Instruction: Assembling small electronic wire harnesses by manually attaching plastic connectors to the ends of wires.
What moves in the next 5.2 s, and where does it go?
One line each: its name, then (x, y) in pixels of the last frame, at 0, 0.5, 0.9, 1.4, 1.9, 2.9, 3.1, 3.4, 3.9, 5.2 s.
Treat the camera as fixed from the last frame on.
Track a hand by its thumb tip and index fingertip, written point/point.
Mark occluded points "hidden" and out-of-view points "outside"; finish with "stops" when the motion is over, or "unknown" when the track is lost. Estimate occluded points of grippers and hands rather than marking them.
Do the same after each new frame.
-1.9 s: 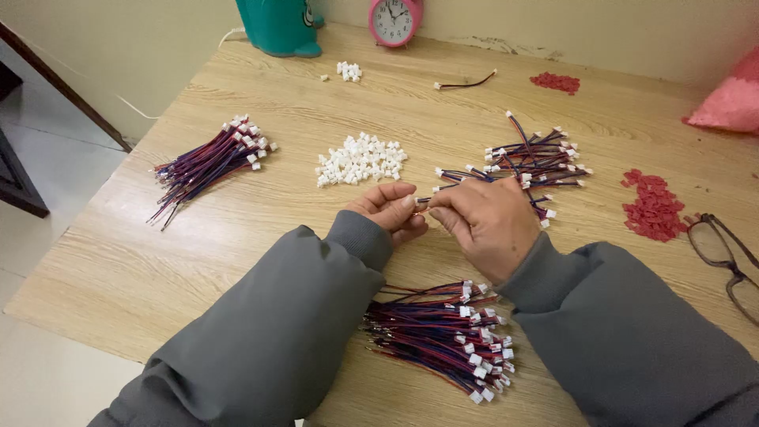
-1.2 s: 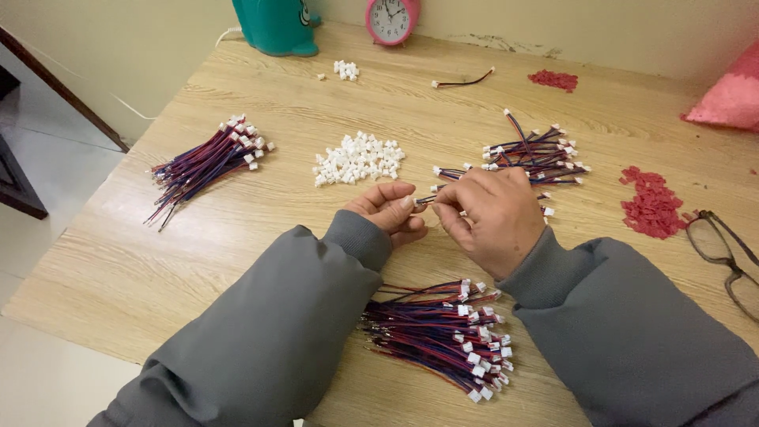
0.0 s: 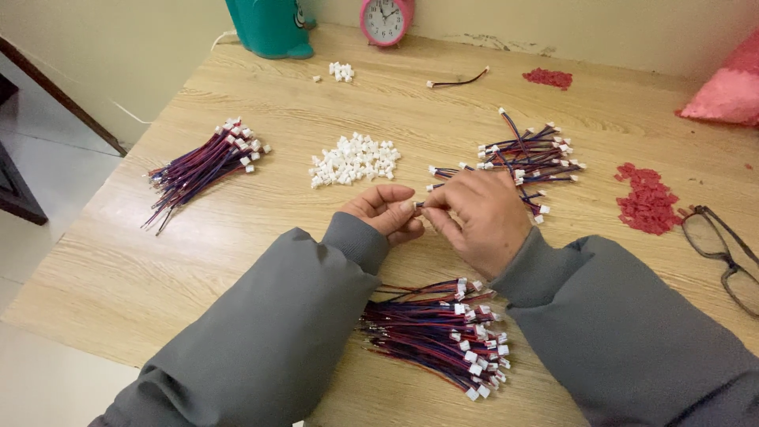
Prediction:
red, blue and black wire harness: (426, 206) (428, 209) (482, 210) (496, 205) (496, 205) (494, 203) hidden hidden hidden hidden
loose pile of double-ended wire harnesses: (519, 159) (519, 159) (519, 159) (519, 159) (519, 159) (507, 177) (498, 174) (498, 155) (492, 144) (513, 148)
red, blue and black wire harness: (420, 286) (420, 286) (420, 286) (428, 288) (449, 245) (432, 233) (430, 234) (431, 233) (426, 218) (434, 202)
left hand: (410, 205)/(410, 196) (420, 208)/(420, 196) (415, 204)/(414, 187) (424, 214)/(426, 196) (441, 230)/(445, 214) (432, 231)/(440, 229) (435, 235)/(441, 232) (438, 235)/(443, 232) (431, 222)/(433, 216) (426, 202)/(431, 200)
right hand: (428, 210)/(431, 207) (428, 212)/(433, 213) (467, 206)/(469, 190) (457, 284)/(464, 273) (470, 244)/(464, 230) (500, 215)/(523, 144) (492, 209)/(509, 146) (501, 176)/(506, 128) (478, 172)/(500, 134) (435, 202)/(440, 198)

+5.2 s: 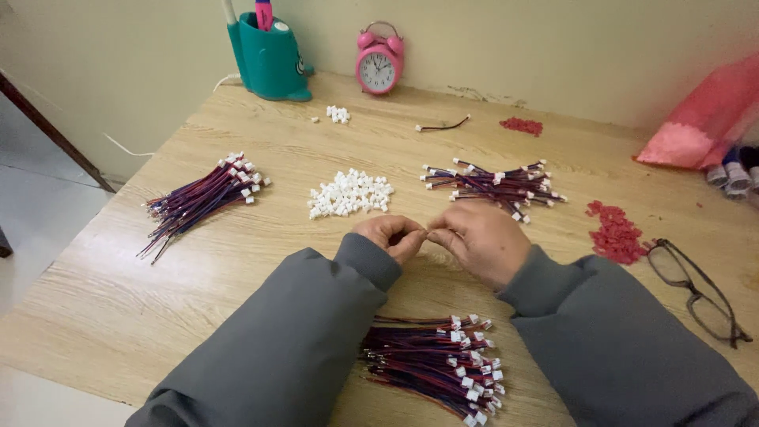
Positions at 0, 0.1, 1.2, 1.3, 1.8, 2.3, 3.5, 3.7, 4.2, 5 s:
left hand: (418, 233)/(422, 232) (418, 233)/(423, 232) (412, 220)/(415, 222) (411, 220)/(415, 223) (413, 220)/(415, 221) (414, 217)/(415, 222) (349, 215)/(352, 205) (364, 218)/(374, 200) (378, 212)/(375, 218) (400, 217)/(408, 210)

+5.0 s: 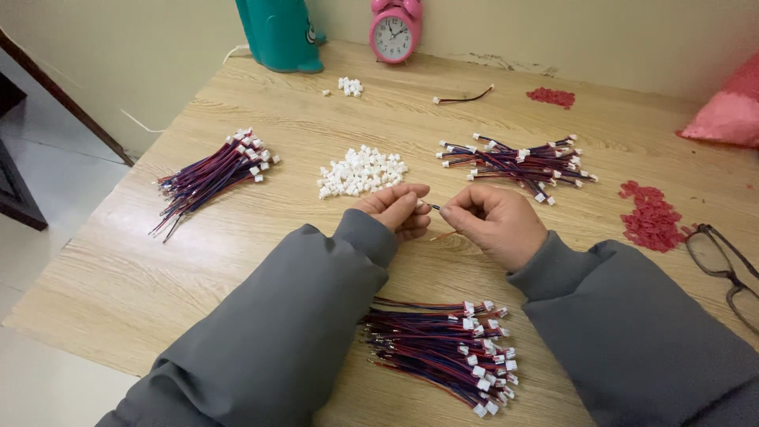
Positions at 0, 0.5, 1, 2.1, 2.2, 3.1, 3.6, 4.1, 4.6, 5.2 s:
small white plastic connector: (421, 204) (431, 205) (430, 205) (426, 208) (426, 208) (428, 210) (430, 213) stops
left hand: (415, 198)/(423, 190) (429, 213)/(429, 207) (426, 208)/(428, 202) (419, 209)/(425, 200) (420, 210)/(426, 200) (421, 211)/(427, 202) (425, 212)/(428, 203) (426, 213)/(431, 204) stops

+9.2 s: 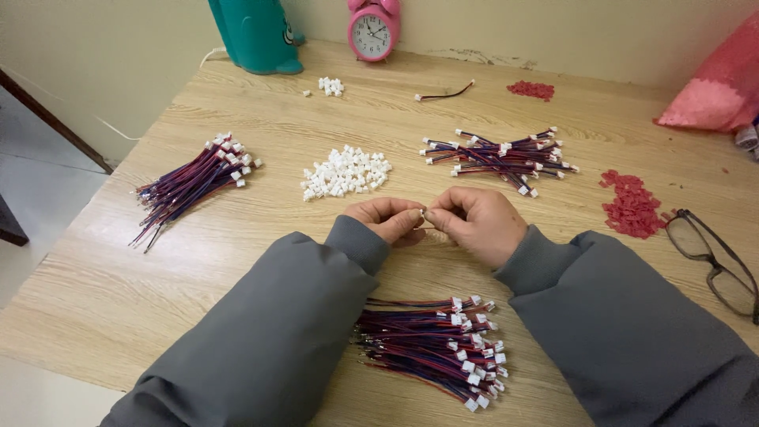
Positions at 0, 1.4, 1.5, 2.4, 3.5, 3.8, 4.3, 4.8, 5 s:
red, blue and black wire harness: (432, 217) (420, 207) (420, 207) (421, 204) (424, 208) (422, 207) (452, 211) stops
small white plastic connector: (422, 211) (410, 204) (409, 204) (411, 203) (414, 206) (416, 201) (435, 197) stops
red, blue and black wire harness: hidden hidden hidden hidden (410, 303) (410, 303) (407, 303) (423, 266) (430, 254)
left hand: (419, 213)/(421, 209) (406, 203)/(407, 196) (405, 202)/(408, 194) (404, 204)/(410, 195) (410, 208)/(413, 198) (410, 205)/(411, 192) (413, 205)/(412, 184) (422, 209)/(424, 198) (431, 211)/(437, 207)
right hand: (431, 214)/(429, 215) (422, 212)/(422, 211) (418, 211)/(420, 210) (428, 203)/(432, 208) (425, 208)/(429, 211) (429, 199)/(430, 202) (445, 321)/(449, 293) (455, 269)/(454, 257) (461, 262)/(464, 246)

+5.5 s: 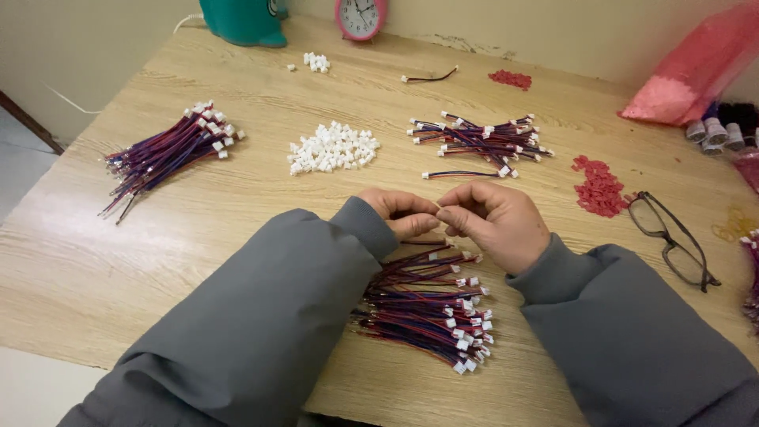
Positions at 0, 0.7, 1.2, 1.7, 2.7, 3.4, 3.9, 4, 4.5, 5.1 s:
red, blue and black wire harness: (438, 209) (433, 197) (422, 191) (419, 184) (435, 179) (432, 177) (433, 184) (431, 187) (428, 190) (422, 192)
small white plastic connector: hidden hidden hidden hidden hidden hidden hidden (388, 176) (398, 184) (402, 191)
left hand: (436, 218)/(434, 206) (406, 201)/(407, 197) (410, 191)/(407, 189) (405, 183)/(405, 179) (380, 156)/(373, 152) (392, 190)/(388, 178) (395, 179)/(391, 168) (394, 182)/(389, 168) (395, 186)/(401, 172) (398, 188)/(405, 182)
right hand: (441, 212)/(443, 201) (450, 187)/(448, 176) (430, 195)/(427, 197) (423, 187)/(421, 180) (434, 177)/(430, 179) (433, 178)/(429, 179) (433, 183)/(430, 183) (430, 187)/(429, 187) stops

